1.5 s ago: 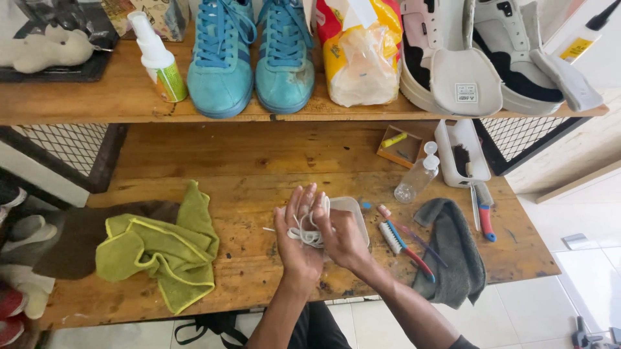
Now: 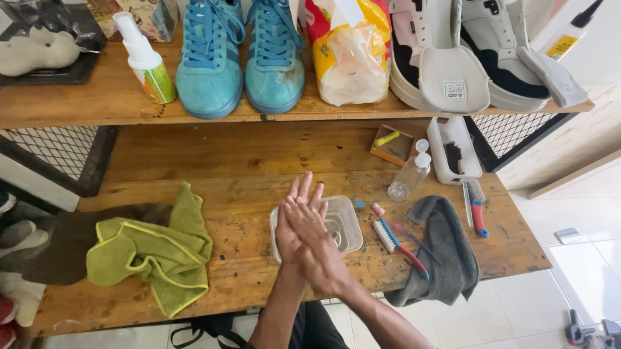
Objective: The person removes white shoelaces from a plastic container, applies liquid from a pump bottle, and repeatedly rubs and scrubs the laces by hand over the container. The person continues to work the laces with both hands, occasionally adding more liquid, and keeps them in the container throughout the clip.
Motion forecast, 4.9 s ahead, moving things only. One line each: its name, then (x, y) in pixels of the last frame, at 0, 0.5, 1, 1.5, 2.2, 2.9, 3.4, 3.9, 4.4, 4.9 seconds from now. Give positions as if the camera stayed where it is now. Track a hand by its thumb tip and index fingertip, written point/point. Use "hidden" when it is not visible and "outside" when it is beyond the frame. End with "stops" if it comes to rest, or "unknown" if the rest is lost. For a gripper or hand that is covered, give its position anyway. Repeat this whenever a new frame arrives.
bunch of white shoelaces: hidden hidden (318, 223) (314, 224) (309, 225) hidden hidden (314, 219) (309, 238) (297, 253)
left hand: (285, 202)/(300, 180) (285, 197)/(304, 182) (286, 209)/(316, 189) (284, 218)/(310, 195) (290, 186)/(309, 177) (290, 200)/(311, 185) (258, 210)/(307, 198) (305, 228)/(310, 210) (286, 212)/(301, 188) (293, 217)/(314, 202)
right hand: (300, 227)/(287, 201) (291, 214)/(288, 182) (291, 226)/(278, 202) (316, 207)/(312, 204) (302, 190)/(299, 156) (297, 197)/(284, 180) (294, 207)/(292, 209) (326, 182)/(312, 209) (302, 206)/(295, 175) (289, 236)/(271, 212)

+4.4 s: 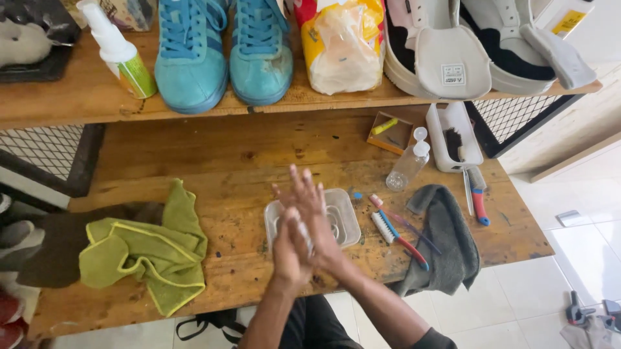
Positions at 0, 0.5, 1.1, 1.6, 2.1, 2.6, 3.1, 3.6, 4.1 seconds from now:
bunch of white shoelaces: (304, 233) (292, 248) (306, 237) (304, 231) (302, 224) (315, 229) (317, 233) (312, 227) (305, 230)
left hand: (279, 207)/(294, 181) (287, 212)/(309, 194) (288, 215)/(306, 203) (279, 215)/(308, 197) (305, 230)/(312, 219) (308, 230)/(309, 228) (312, 227)/(317, 231) (309, 217)/(319, 224) (310, 218)/(316, 236)
right hand: (294, 202)/(287, 168) (282, 233)/(263, 208) (286, 219)/(276, 191) (283, 213)/(278, 201) (306, 204)/(308, 211) (320, 203)/(323, 214) (313, 222)/(317, 211) (310, 202)/(311, 209) (305, 211)/(307, 219)

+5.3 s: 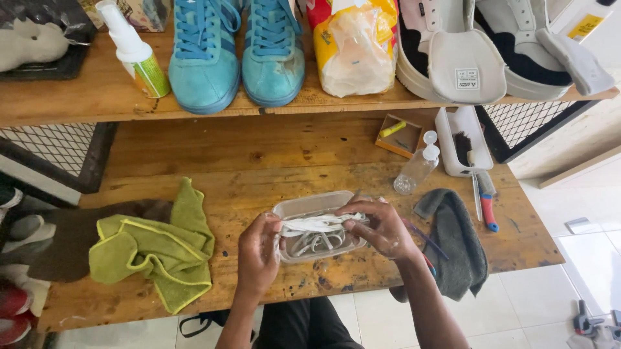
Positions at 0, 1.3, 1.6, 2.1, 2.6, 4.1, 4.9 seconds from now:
bunch of white shoelaces: (316, 225) (299, 226) (305, 226) (314, 195) (313, 190) (324, 222) (325, 231)
left hand: (279, 231)/(284, 227) (273, 198)/(285, 218) (272, 188)/(284, 200) (293, 168)/(303, 183) (327, 184)/(322, 178) (314, 202)/(327, 210) (320, 227)/(324, 222)
right hand: (346, 223)/(336, 214) (312, 253)/(315, 246) (313, 248)/(310, 221) (330, 206)/(331, 206) (323, 198)/(320, 191) (317, 228)/(310, 194) (332, 210)/(322, 200)

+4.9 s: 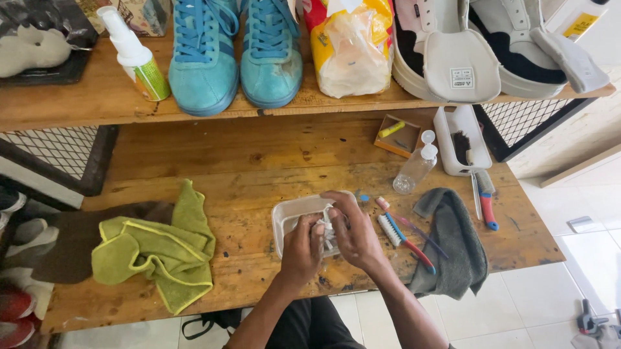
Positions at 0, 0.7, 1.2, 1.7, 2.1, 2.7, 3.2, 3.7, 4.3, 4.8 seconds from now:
bunch of white shoelaces: (325, 231) (320, 231) (324, 221) (324, 220) (321, 217) (306, 219) (306, 221) (305, 221) (314, 224) (311, 218)
left hand: (320, 228)/(324, 222) (320, 218)/(321, 244) (315, 209)/(326, 231) (314, 202)/(321, 225) (311, 214)/(325, 216) (308, 215)/(326, 218) (315, 203)/(325, 224) (311, 204)/(318, 221) (314, 212)/(325, 219) (311, 210)/(324, 222)
right hand: (332, 210)/(322, 201) (321, 221)/(330, 234) (318, 198)/(321, 216) (319, 192)/(322, 206) (315, 190)/(319, 206) (309, 197)/(312, 212) (306, 203)/(310, 217) (306, 203)/(311, 214) (312, 195)/(317, 207) (312, 192)/(317, 205)

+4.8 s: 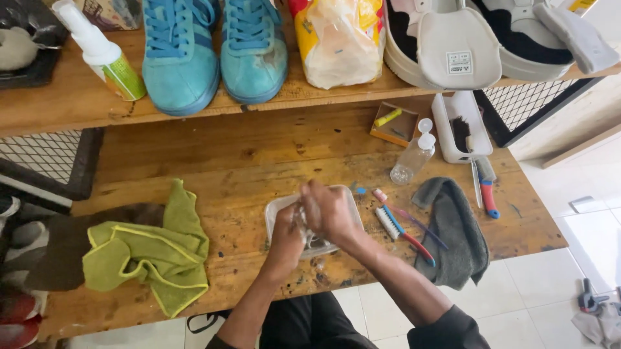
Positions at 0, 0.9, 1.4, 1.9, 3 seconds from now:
bunch of white shoelaces: (303, 219) (301, 209) (317, 216) (310, 227) (300, 218)
left hand: (302, 210)/(317, 223) (278, 200)/(296, 220) (312, 237)/(306, 231) (295, 223)/(297, 224) (285, 220)/(288, 222)
right hand: (302, 193)/(308, 205) (320, 208)/(307, 203) (315, 228)/(306, 214) (333, 207)/(334, 233) (306, 211)/(315, 225)

